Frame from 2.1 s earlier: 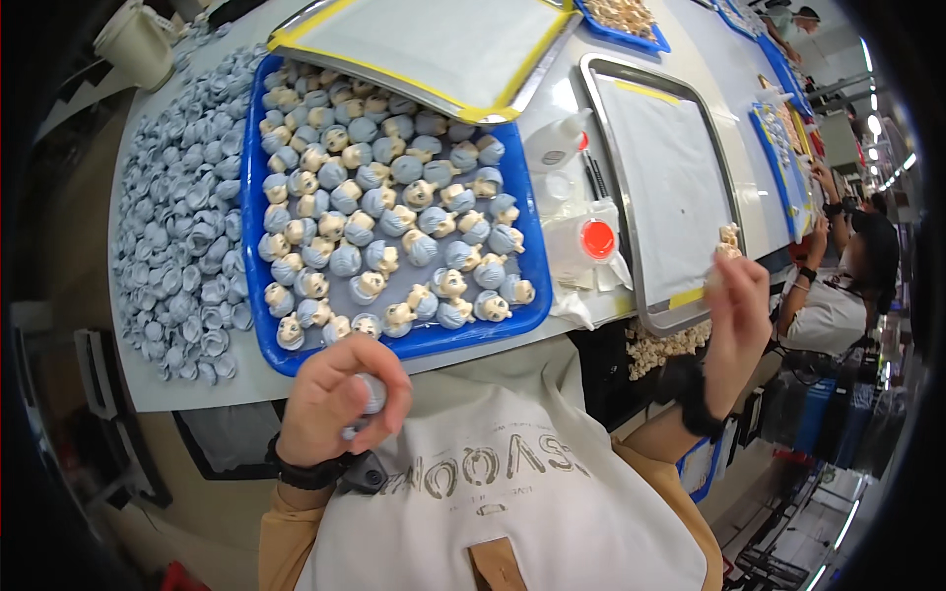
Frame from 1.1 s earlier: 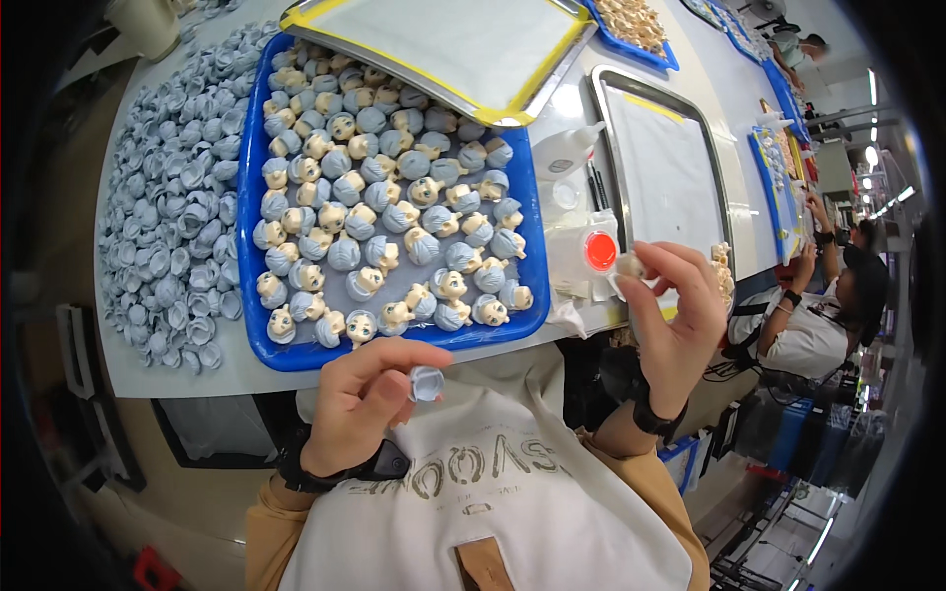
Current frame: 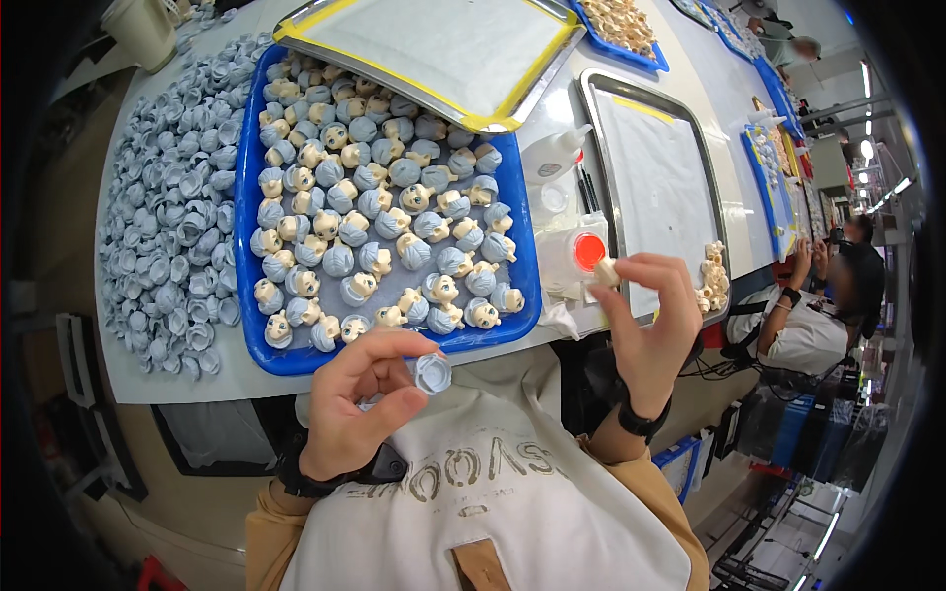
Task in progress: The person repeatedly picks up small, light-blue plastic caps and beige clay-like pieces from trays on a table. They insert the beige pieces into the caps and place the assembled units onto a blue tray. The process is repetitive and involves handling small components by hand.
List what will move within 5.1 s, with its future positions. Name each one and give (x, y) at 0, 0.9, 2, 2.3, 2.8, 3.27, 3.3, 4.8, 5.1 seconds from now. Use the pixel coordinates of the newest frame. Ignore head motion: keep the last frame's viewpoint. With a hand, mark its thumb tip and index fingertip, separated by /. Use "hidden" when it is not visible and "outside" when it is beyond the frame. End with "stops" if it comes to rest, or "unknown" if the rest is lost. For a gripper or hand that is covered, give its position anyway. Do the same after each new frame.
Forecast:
light-blue plastic cap: (432, 374) (443, 398) (299, 295) (328, 295) stops
beige doll head piece: (606, 272) (460, 398) (307, 299) hidden hidden hidden hidden hidden hidden
light-blue plastic cap: hidden (370, 411) hidden hidden (427, 404) (417, 403) (417, 403) (429, 360) (443, 378)
beige doll head piece: hidden hidden hidden hidden hidden (454, 410) (454, 411) (611, 290) (474, 390)
left hand: (421, 394)/(423, 341) (439, 415)/(439, 376) (304, 320)/(290, 281) (314, 327)/(286, 286) (457, 425)/(478, 395) (456, 435)/(465, 397) (457, 436)/(466, 398) (423, 385)/(429, 332) (435, 407)/(432, 349)
right hand: (595, 291)/(622, 271) (469, 420)/(465, 386) (682, 286)/(702, 259) (691, 299)/(698, 287) (537, 435)/(529, 423) (462, 425)/(454, 391) (461, 424)/(454, 390) (599, 308)/(616, 281) (490, 403)/(484, 373)

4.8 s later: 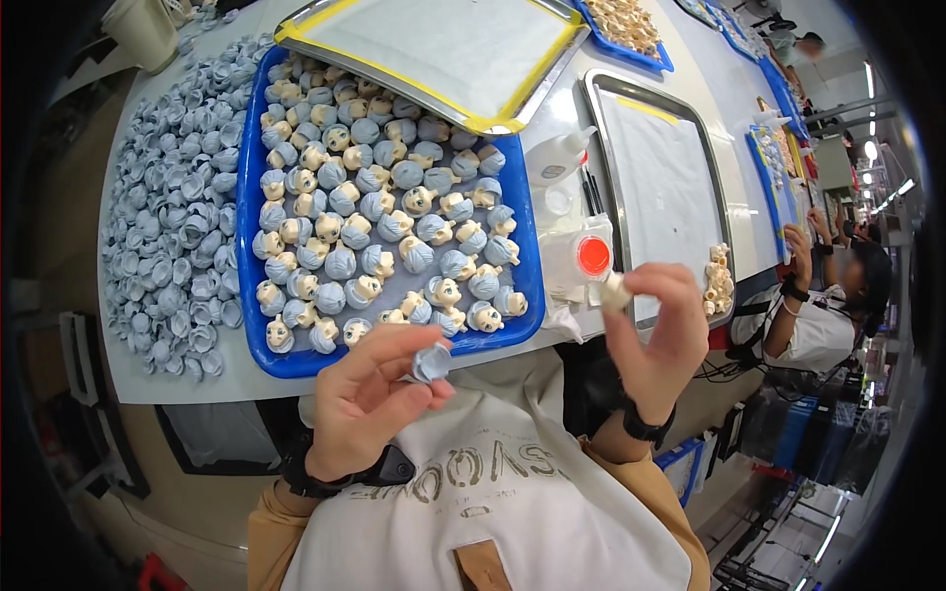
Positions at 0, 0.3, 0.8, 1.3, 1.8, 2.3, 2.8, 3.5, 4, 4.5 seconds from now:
light-blue plastic cap: (432, 363) (446, 381) (440, 391) hidden hidden hidden hidden (406, 281) stops
beige doll head piece: (615, 293) (476, 394) (452, 400) hidden hidden hidden hidden (398, 270) stops
light-blue plastic cap: hidden hidden hidden hidden hidden hidden hidden (361, 357) (383, 336) (396, 336)
beige doll head piece: hidden hidden hidden hidden hidden hidden hidden (500, 391) (483, 370) (441, 407)
light-blue plastic cap: hidden hidden hidden hidden hidden hidden hidden (360, 406) (378, 374) (396, 378)
left hand: (425, 389)/(432, 335) (438, 411)/(435, 352) (436, 408)/(417, 315) (177, 375)/(115, 355) (160, 355)/(135, 347) (148, 355)/(131, 347) (137, 360)/(126, 353) (358, 372)/(388, 337) (352, 326)/(401, 301) (370, 346)/(408, 302)
right hand: (603, 311)/(620, 284) (492, 407)/(487, 377) (444, 415)/(444, 363) (425, 315)/(404, 239) (507, 327)/(515, 270) (715, 300)/(725, 301) (721, 293)/(727, 276) (488, 409)/(482, 376) (489, 389)/(483, 351) (454, 421)/(439, 396)

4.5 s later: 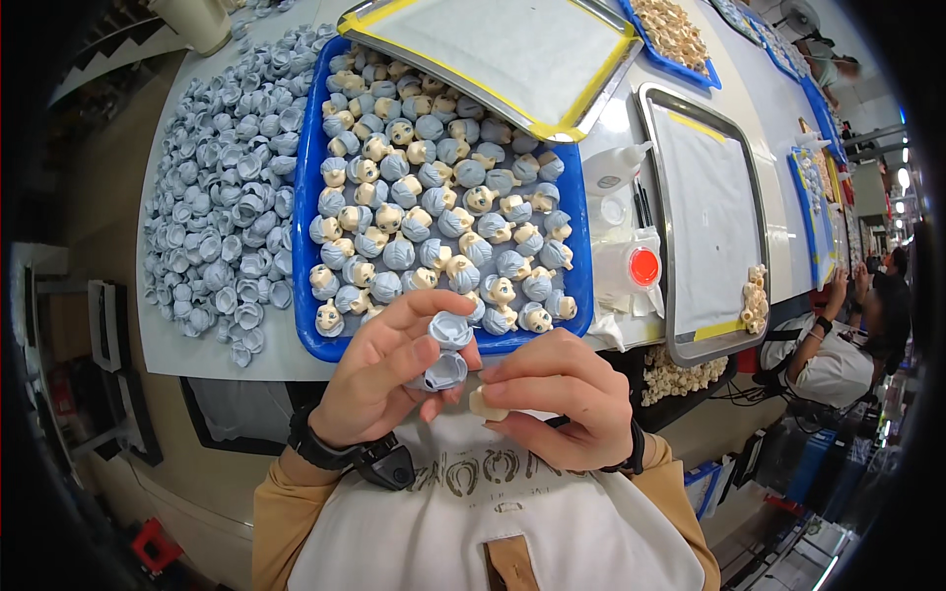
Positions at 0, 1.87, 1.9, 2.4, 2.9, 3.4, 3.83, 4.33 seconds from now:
light-blue plastic cap: (449, 329) (436, 361) (436, 361) (436, 350) (485, 364) (476, 374) hidden hidden
beige doll head piece: (488, 402) (654, 275) (654, 275) (656, 278) (540, 382) (488, 377) hidden hidden
light-blue plastic cap: (445, 371) (408, 383) (407, 383) (412, 383) (432, 359) (435, 370) (329, 358) (378, 370)
left hand: (424, 337)/(462, 297) (404, 336)/(444, 330) (403, 338)/(443, 330) (413, 357)/(452, 325) (469, 381)/(479, 336) (469, 365)/(479, 344) (279, 331)/(329, 345) (360, 358)/(390, 352)
right hand: (497, 417)/(490, 391) (649, 282)/(663, 256) (649, 282)/(662, 255) (651, 290)/(671, 269) (531, 406)/(556, 364) (473, 396)/(491, 339) (482, 337)/(487, 282) (660, 324)/(681, 284)

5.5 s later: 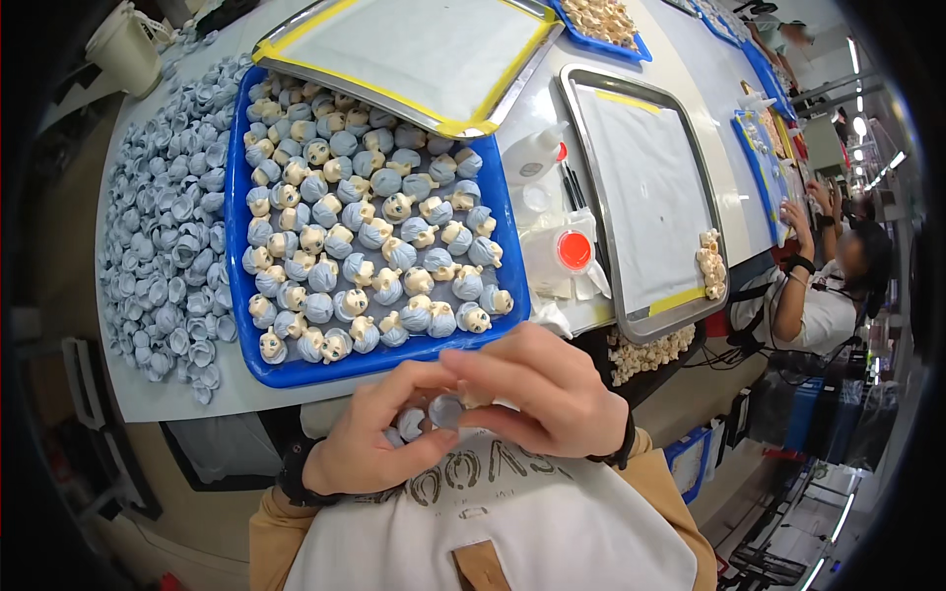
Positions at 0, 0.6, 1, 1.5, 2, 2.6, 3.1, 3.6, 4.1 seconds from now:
light-blue plastic cap: (446, 411) (426, 384) (429, 391) (427, 390) (438, 399) (437, 408) (437, 414) (320, 261) hidden
beige doll head piece: (473, 397) (602, 260) (589, 256) (584, 290) (453, 398) (449, 414) (448, 420) (319, 250) hidden
light-blue plastic cap: (412, 424) (385, 393) (375, 398) (369, 392) (375, 405) (372, 418) (384, 417) (382, 410) (380, 401)
light-blue plastic cap: (393, 437) (377, 426) (366, 418) (365, 415) (369, 423) hidden hidden hidden hidden
left hand: (448, 439)/(453, 383) (410, 406)/(428, 355) (424, 420)/(428, 364) (437, 423)/(413, 371) (442, 425)/(435, 377) (439, 429)/(436, 372) (439, 432)/(435, 393) (286, 284)/(312, 245) (392, 420)/(405, 390)
right hand: (488, 409)/(469, 362) (596, 275)/(604, 236) (586, 271)/(589, 236) (578, 309)/(591, 281) (464, 423)/(452, 388) (459, 425)/(441, 389) (456, 424)/(441, 392) (712, 267)/(723, 246) (697, 262)/(708, 250)

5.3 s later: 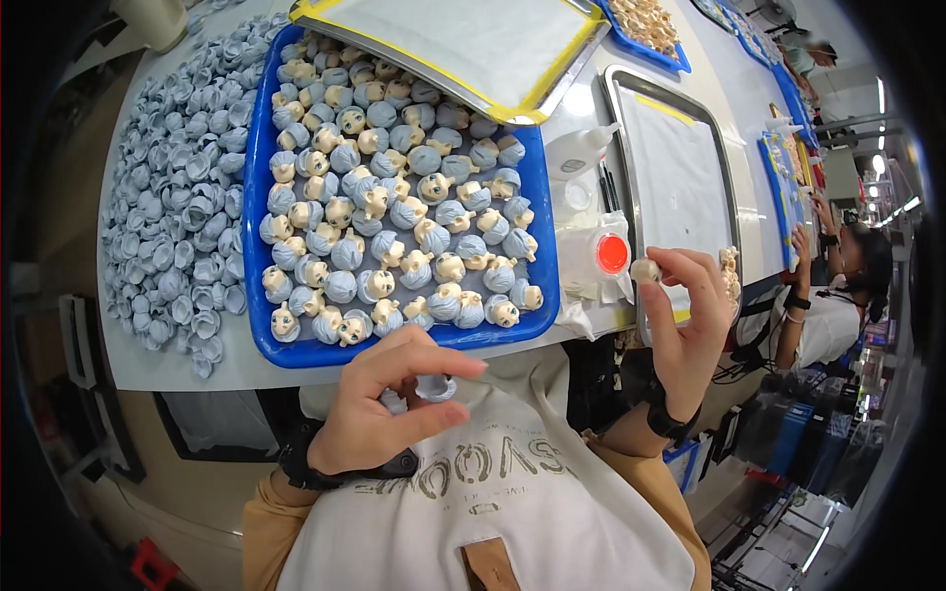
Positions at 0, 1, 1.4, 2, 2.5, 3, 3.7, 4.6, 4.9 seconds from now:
light-blue plastic cap: (435, 387) (437, 348) (434, 378) (468, 395) (468, 397) (467, 386) (471, 398) (459, 396) (370, 364)
beige doll head piece: (645, 270) (623, 260) (629, 267) (489, 396) (488, 402) (470, 403) (481, 413) (461, 414) (384, 384)
light-blue plastic cap: (393, 400) (378, 401) (372, 398) (393, 410) (393, 413) (391, 413) hidden (386, 410) (303, 397)
left hand: (464, 417)/(473, 368) (432, 383)/(441, 324) (434, 405)/(431, 345) (472, 428)/(468, 367) (469, 426)/(468, 368) (468, 417)/(457, 346) (458, 438)/(459, 385) (457, 424)/(451, 364) (378, 392)/(340, 327)
right hand: (646, 282)/(659, 253) (619, 268)/(635, 241) (625, 280)/(642, 256) (501, 411)/(495, 378) (494, 415)/(498, 387) (478, 440)/(474, 372) (475, 433)/(478, 371) (455, 441)/(480, 379) (484, 461)/(491, 393)

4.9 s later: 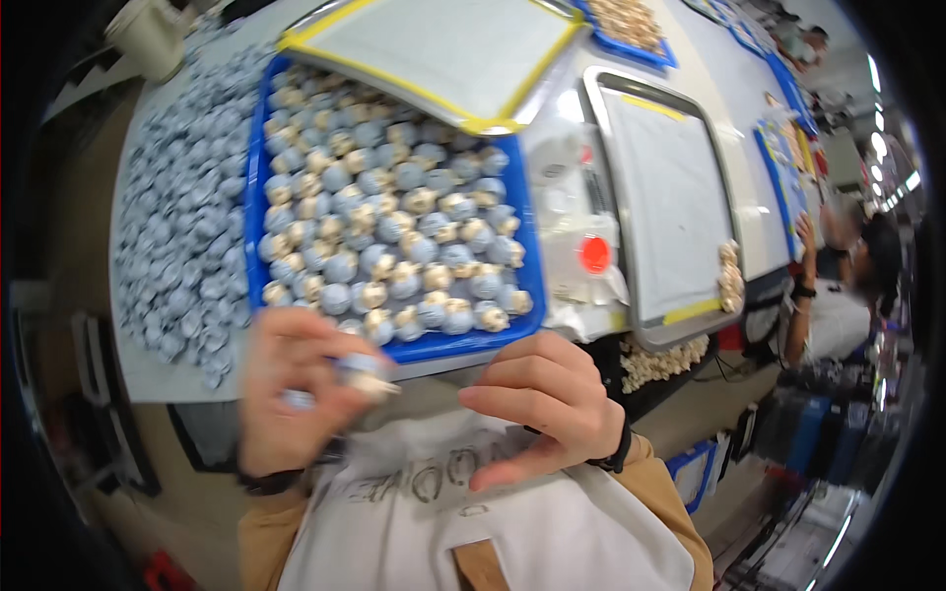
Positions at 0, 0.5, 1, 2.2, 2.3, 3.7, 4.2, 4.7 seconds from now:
light-blue plastic cap: (297, 399) hidden hidden (423, 385) (425, 378) (446, 394) (447, 396) (315, 205)
beige doll head piece: hidden hidden hidden (616, 261) (612, 260) (461, 396) (458, 401) (324, 198)
left hand: (367, 395)/(330, 334) (231, 355)/(235, 291) (385, 413)/(419, 408) (421, 407)/(442, 357) (419, 404)/(440, 354) (437, 417)/(446, 354) (439, 411)/(444, 327) (325, 245)/(308, 181)
right hand: (470, 462)/(472, 393) (725, 287)/(737, 267) (724, 278)/(728, 268) (604, 273)/(625, 244) (602, 271)/(621, 241) (464, 426)/(463, 381) (450, 415)/(453, 373) (493, 419)/(520, 311)

